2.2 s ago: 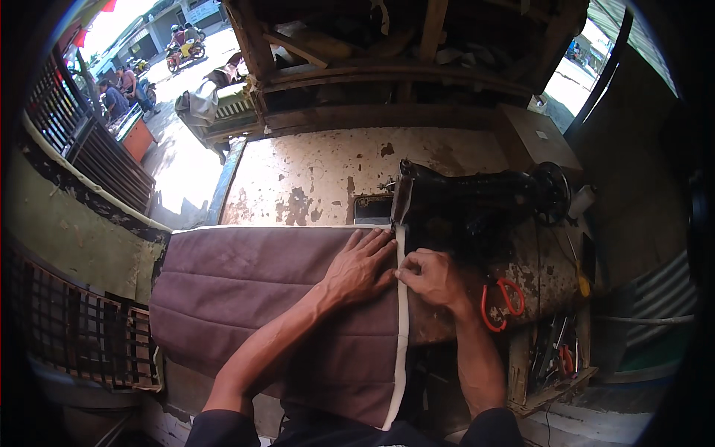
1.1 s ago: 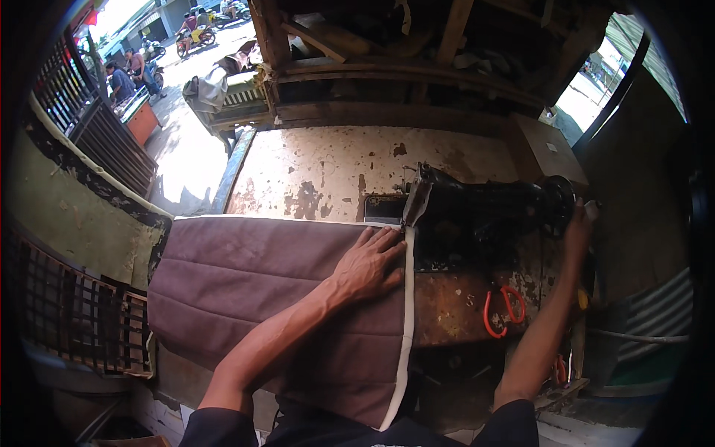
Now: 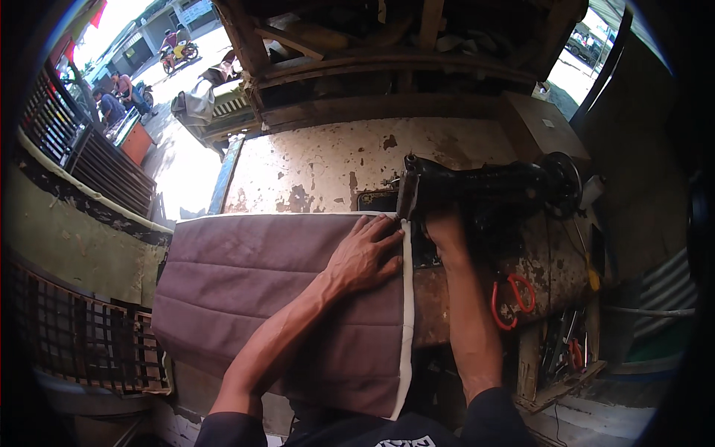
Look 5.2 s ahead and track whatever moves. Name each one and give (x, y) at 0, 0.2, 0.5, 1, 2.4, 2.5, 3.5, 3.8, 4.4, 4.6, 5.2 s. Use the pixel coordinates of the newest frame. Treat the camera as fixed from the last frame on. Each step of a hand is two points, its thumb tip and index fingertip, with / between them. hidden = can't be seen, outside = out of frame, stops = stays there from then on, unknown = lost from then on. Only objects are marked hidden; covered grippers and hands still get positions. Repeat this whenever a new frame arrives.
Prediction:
maroon quilted panel with white foam backing: (281, 297) (284, 293) (284, 288) (288, 280) (290, 227) (292, 227) (304, 200) (303, 194) (305, 183) (306, 177) (295, 175)
left hand: (399, 261)/(404, 230) (385, 284)/(390, 252) (377, 288)/(383, 254) (378, 265)/(382, 231) (393, 266)/(388, 225) (393, 267)/(387, 225) (390, 271)/(386, 227) (391, 261)/(386, 215) (390, 236)/(383, 195) (388, 227)/(380, 190) (381, 202)/(374, 173)
right hand: (423, 200)/(421, 191) (395, 311)/(400, 290) (386, 346)/(399, 315) (385, 336)/(400, 307) (388, 325)/(403, 295) (389, 324)/(404, 295) (402, 306)/(408, 281) (405, 306)/(413, 280) (407, 305)/(414, 281) (406, 305)/(412, 283) (437, 210)/(429, 211)

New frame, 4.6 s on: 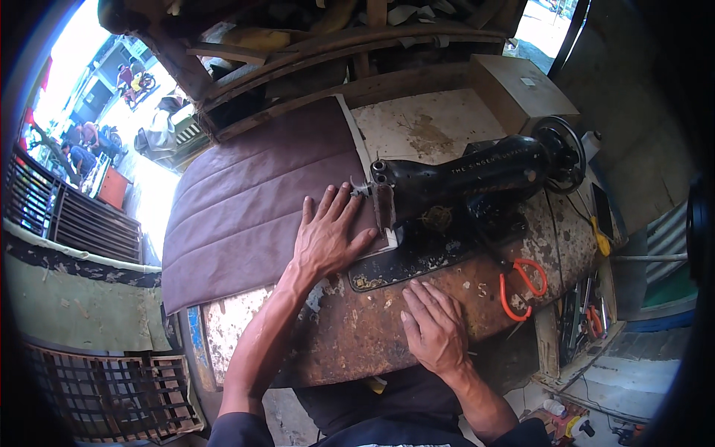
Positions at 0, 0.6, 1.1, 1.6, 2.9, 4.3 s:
maroon quilted panel with white foam backing: (270, 199) (259, 197) (241, 226) (228, 269) (260, 302) (266, 313)
orange-handled scissors: (517, 275) (517, 275) (517, 275) (498, 275) (414, 413) (381, 401)
white foam strip: hidden hidden hidden hidden (347, 289) (356, 301)
left hand: (371, 233)/(354, 193) (358, 207)/(344, 174) (246, 239)/(228, 223) (245, 287)/(224, 270) (351, 377)/(354, 362) (354, 402)/(362, 387)
right hand: (407, 316)/(409, 291) (421, 204)/(413, 206) (430, 190)/(420, 183) (522, 288)/(520, 251) (414, 418)/(415, 411) (372, 404)/(382, 398)

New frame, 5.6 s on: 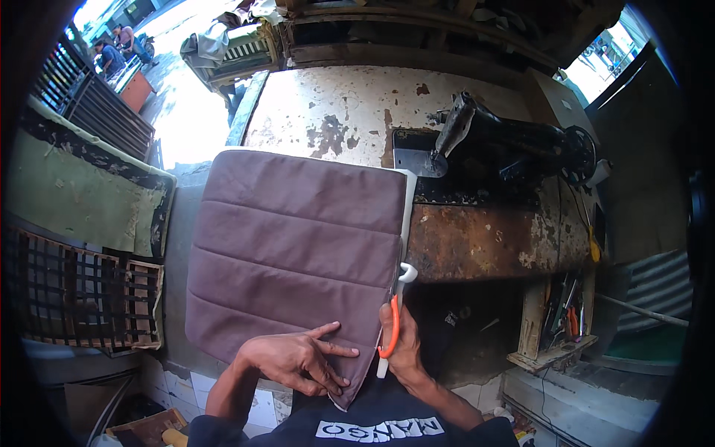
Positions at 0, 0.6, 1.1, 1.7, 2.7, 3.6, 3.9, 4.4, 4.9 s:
maroon quilted panel with white foam backing: (296, 263) (298, 275) (300, 285) (302, 296) (302, 301) (294, 166) (287, 174) (298, 180) (293, 185)
orange-handled scissors: (393, 306) (398, 296) (391, 301) (376, 298) (390, 307) (433, 317) (459, 316) (408, 347) (402, 329)
white foam strip: (407, 268) (437, 279) (420, 286) (417, 291) (413, 269) (399, 343) stops
left hand: (319, 397)/(334, 395) (302, 401)/(319, 409) (375, 185)/(373, 137) (370, 194)/(359, 185) (345, 191)/(335, 188) (416, 227)/(424, 200) (318, 167)/(318, 143) (375, 288)/(386, 265) (370, 299)/(383, 282)
right hand: (382, 307)/(379, 316) (386, 295)/(386, 303) (377, 311)/(388, 296) (353, 310)/(374, 290) (373, 319)/(391, 293) (427, 337)/(434, 312) (456, 329)/(468, 307) (399, 364)/(402, 348) (395, 337)/(391, 327)

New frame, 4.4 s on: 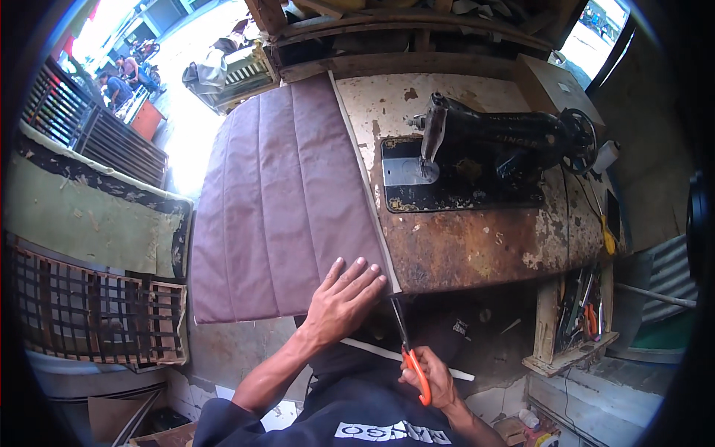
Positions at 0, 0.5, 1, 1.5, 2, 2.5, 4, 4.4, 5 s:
maroon quilted panel with white foam backing: (288, 201) (284, 206) (287, 206) (285, 209) (287, 214) (288, 223) (297, 244) (290, 250) (275, 266)
orange-handled scissors: (410, 355) (400, 339) (394, 338) (392, 332) (390, 328) (387, 324) (396, 290) (396, 285) (391, 274)
left hand: (372, 299)/(380, 276) (367, 310)/(378, 293) (365, 313)/(378, 297) (361, 328)/(376, 311) (361, 345)/(373, 331) (362, 365)/(374, 356) (322, 413)/(333, 408) (306, 421)/(319, 419) (278, 427)/(291, 425)
right hand: (400, 373)/(405, 357) (390, 347)/(391, 337) (378, 346)/(387, 341) (376, 342)/(384, 338) (372, 338)/(380, 332) (370, 335)/(379, 332) (387, 290)/(381, 308) (392, 284)/(385, 306) (385, 272)/(368, 276)

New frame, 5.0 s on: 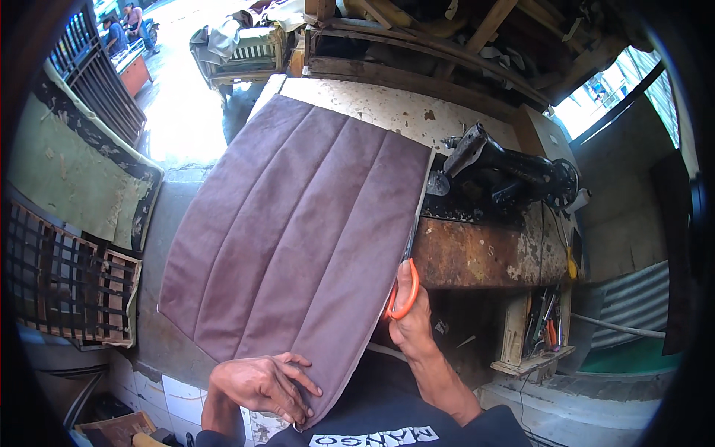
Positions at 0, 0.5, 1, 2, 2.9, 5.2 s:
maroon quilted panel with white foam backing: (296, 246) (282, 250) (277, 254) (277, 226) (345, 241) (325, 213)
orange-handled scissors: (407, 269) (399, 263) (398, 259) (370, 278) (391, 255) (505, 244)
left hand: (290, 425)/(301, 423) (248, 424)/(260, 424) (228, 421)/(237, 423) (343, 84)/(368, 39) (431, 137)/(407, 126) (324, 231)/(322, 213)
right hand: (405, 266)/(381, 270) (397, 258)/(375, 256) (394, 253)/(373, 256) (333, 305)/(363, 269) (369, 274)/(391, 252) unknown

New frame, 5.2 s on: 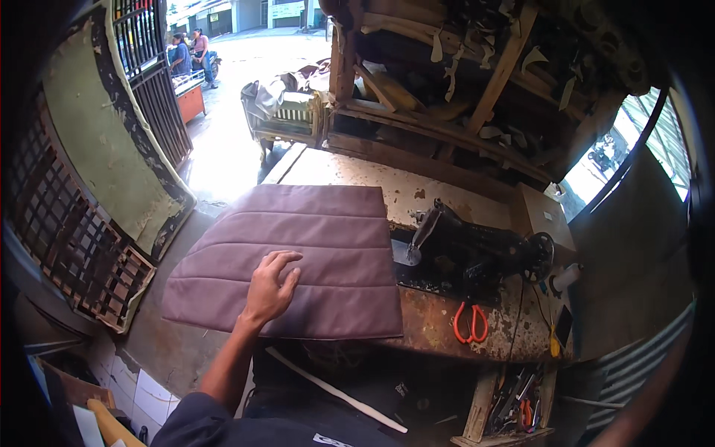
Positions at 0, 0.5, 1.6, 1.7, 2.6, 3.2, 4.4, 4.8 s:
maroon quilted panel with white foam backing: (296, 259) (289, 240) (257, 211) (256, 211) (289, 251) (294, 249) stops
left hand: (292, 273)/(294, 259) (152, 287)/(172, 268) (107, 165)/(110, 147) (104, 158)/(109, 141) (352, 194)/(351, 185) stops

